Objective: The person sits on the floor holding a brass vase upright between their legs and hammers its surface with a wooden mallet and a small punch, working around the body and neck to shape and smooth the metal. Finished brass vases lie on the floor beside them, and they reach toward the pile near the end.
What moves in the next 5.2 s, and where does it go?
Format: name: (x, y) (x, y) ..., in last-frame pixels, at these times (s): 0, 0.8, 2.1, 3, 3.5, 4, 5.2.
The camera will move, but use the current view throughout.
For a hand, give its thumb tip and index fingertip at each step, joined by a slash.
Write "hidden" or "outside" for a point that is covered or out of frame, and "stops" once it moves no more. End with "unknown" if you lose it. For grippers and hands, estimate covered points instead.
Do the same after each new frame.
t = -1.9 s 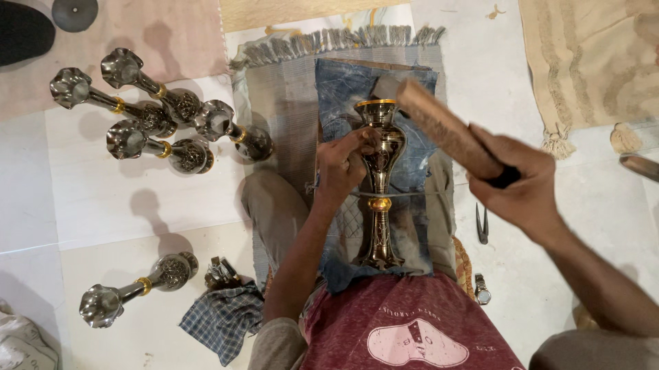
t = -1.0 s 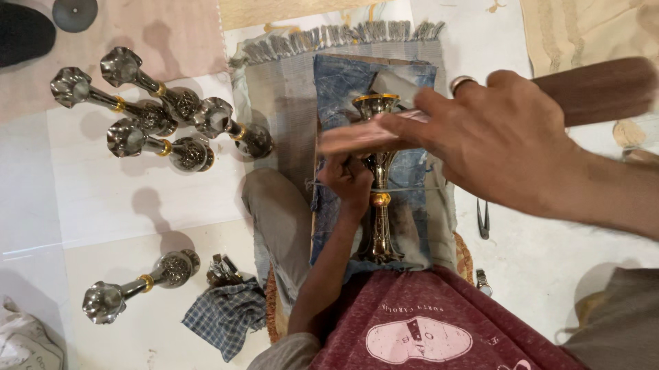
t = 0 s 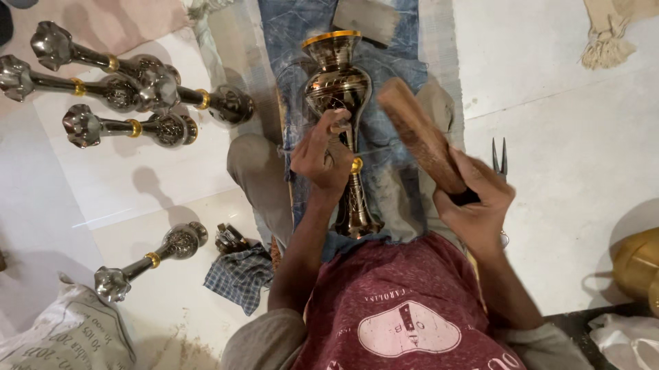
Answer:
wooden mallet stick: (432, 147) (439, 122) (429, 172) (433, 155) (395, 212) (365, 261) (419, 135)
small metal punch: (338, 116) (350, 109) (384, 121) (365, 111) (326, 118) (312, 112) hidden
left hand: (332, 134)/(329, 110) (342, 131)/(351, 99) (355, 111)/(387, 112) (350, 118)/(379, 106) (310, 113)/(325, 112) (319, 119)/(310, 100) (324, 125)/(331, 109)
right hand: (441, 184)/(455, 141) (464, 150)/(450, 119) (425, 209)/(449, 173) (446, 189)/(463, 143) (418, 222)/(423, 198) (369, 232)/(368, 226) (437, 150)/(395, 122)

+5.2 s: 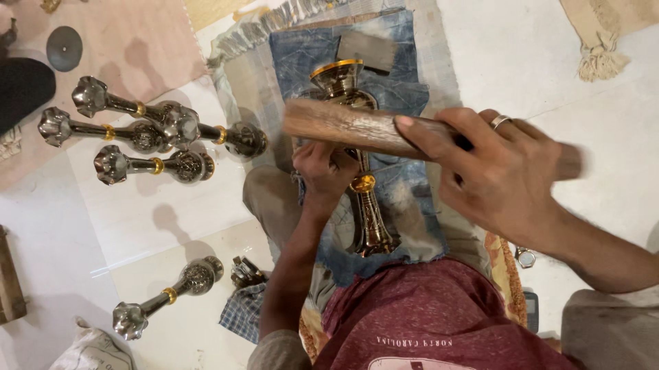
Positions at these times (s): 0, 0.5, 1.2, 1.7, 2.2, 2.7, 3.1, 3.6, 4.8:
wooden mallet stick: (427, 139) (424, 137) (444, 173) (449, 191) (449, 165) (435, 145) (417, 135) (461, 134) (454, 194)
small metal punch: hidden hidden (386, 137) (386, 143) (358, 123) (326, 122) (334, 130) hidden (391, 138)
left hand: (335, 143)/(341, 127) (344, 142)/(357, 127) (364, 130)/(394, 132) (368, 131)/(395, 137) (346, 137)/(369, 113) (320, 130)/(326, 110) (331, 133)/(331, 112) (343, 137)/(354, 126) (374, 128)/(401, 135)
right hand: (447, 153)/(403, 127) (466, 161)/(442, 127) (453, 210)/(465, 168) (442, 214)/(460, 186) (468, 185)/(480, 153) (458, 172)/(444, 128) (443, 172)/(438, 121) (460, 141)/(441, 119) (441, 216)/(465, 183)

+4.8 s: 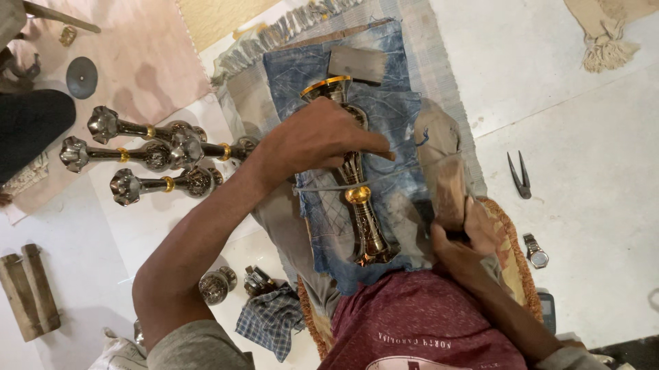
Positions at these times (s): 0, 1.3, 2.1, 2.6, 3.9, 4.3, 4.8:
wooden mallet stick: (451, 200) (438, 153) (418, 154) (426, 157) (447, 173) (432, 143) (385, 133)
small metal punch: (379, 152) hidden (321, 147) hidden (299, 138) (310, 138) (327, 136)
left hand: (362, 143)/(388, 149) (320, 154)/(329, 141) (319, 152)/(320, 134) (345, 156)/(338, 152) (311, 137)/(312, 133) (310, 135)/(310, 123) (315, 148)/(317, 130)
right hand: (439, 222)/(462, 189) (446, 163)/(416, 134) (446, 183)/(420, 134) (452, 165)/(422, 150) (434, 200)/(441, 178) (422, 195)/(429, 154) (428, 150)/(375, 123)

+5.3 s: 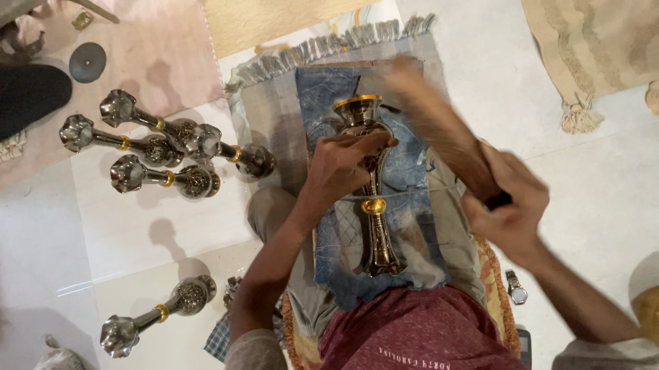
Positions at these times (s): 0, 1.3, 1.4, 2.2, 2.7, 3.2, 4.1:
wooden mallet stick: (453, 139) (453, 159) (452, 138) (397, 133) (380, 106) (379, 96) (404, 116)
small metal punch: (383, 143) (361, 136) (363, 137) (345, 137) (333, 137) (340, 137) (351, 137)
left hand: (365, 156)/(386, 140) (357, 150)/(375, 130) (349, 144)/(370, 124) (347, 154)/(347, 133) (335, 138)/(335, 125) (337, 136)/(335, 121) (359, 141)/(367, 120)
right hand: (473, 188)/(474, 144) (489, 202)/(495, 154) (493, 186)/(485, 137) (458, 156)/(390, 108) (442, 138)/(392, 84) (436, 106)/(355, 82) (467, 142)/(437, 90)

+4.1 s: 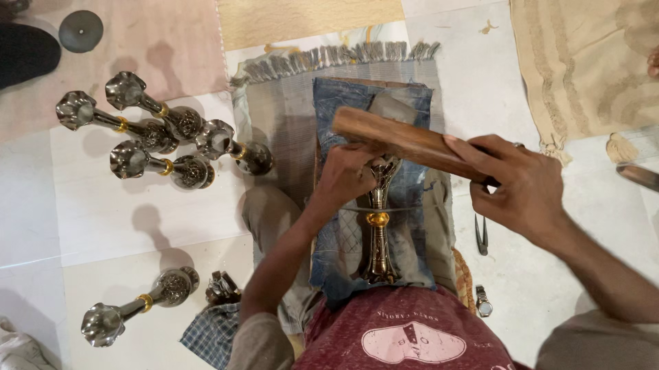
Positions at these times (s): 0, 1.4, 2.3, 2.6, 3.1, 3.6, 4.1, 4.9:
wooden mallet stick: (427, 149) (425, 138) (393, 135) (366, 118) (415, 124) (404, 117) (364, 120) (354, 123)
small metal punch: (371, 157) (365, 155) (348, 155) (347, 154) (359, 148) (359, 146) (345, 160) (344, 154)
left hand: (376, 161)/(389, 145) (353, 159)/(367, 138) (350, 155)/(347, 137) (348, 151)/(343, 139) (353, 132)/(367, 132) (349, 149)/(363, 133) (349, 154)/(354, 153) (343, 150)/(344, 143)
right hand: (479, 179)/(463, 133) (470, 166)/(435, 115) (454, 157)/(389, 114) (438, 143)/(370, 102) (472, 154)/(411, 111) (462, 149)/(417, 108) (412, 134)/(343, 107) (397, 135)/(326, 107)

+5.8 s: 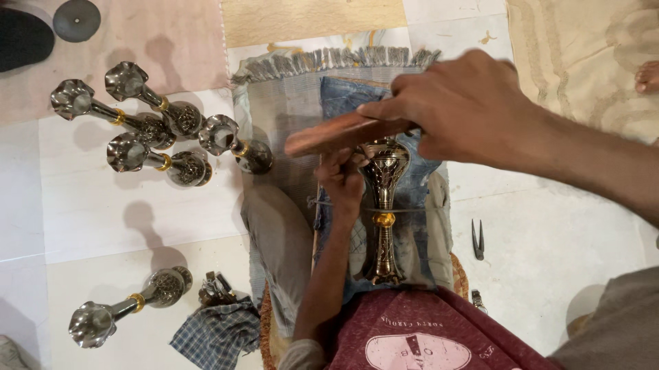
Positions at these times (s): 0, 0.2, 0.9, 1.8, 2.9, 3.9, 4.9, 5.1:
wooden mallet stick: (386, 118) (364, 114) (474, 194) (373, 327) (437, 264) (500, 185) (420, 196) (412, 197)
engraved brass vase with gold bands: (384, 199) (384, 199) (384, 199) (390, 210) (392, 225) (377, 313) (104, 219) (91, 198)
small metal punch: (352, 154) (354, 154) (319, 226) (361, 297) (352, 300) hidden hidden hidden
left hand: (350, 147)/(351, 134) (355, 147)/(356, 145) (314, 225)/(316, 221) (376, 289)/(372, 277) (370, 296)/(367, 277) outside/(355, 325) (44, 213)/(80, 193) (22, 197)/(58, 177)
right hand: (430, 129)/(365, 100) (382, 127)/(337, 100) (454, 217)/(450, 222) (403, 296)/(405, 287) (423, 296)/(422, 272) (439, 241)/(448, 226) (402, 243)/(402, 232) (400, 241)/(399, 227)

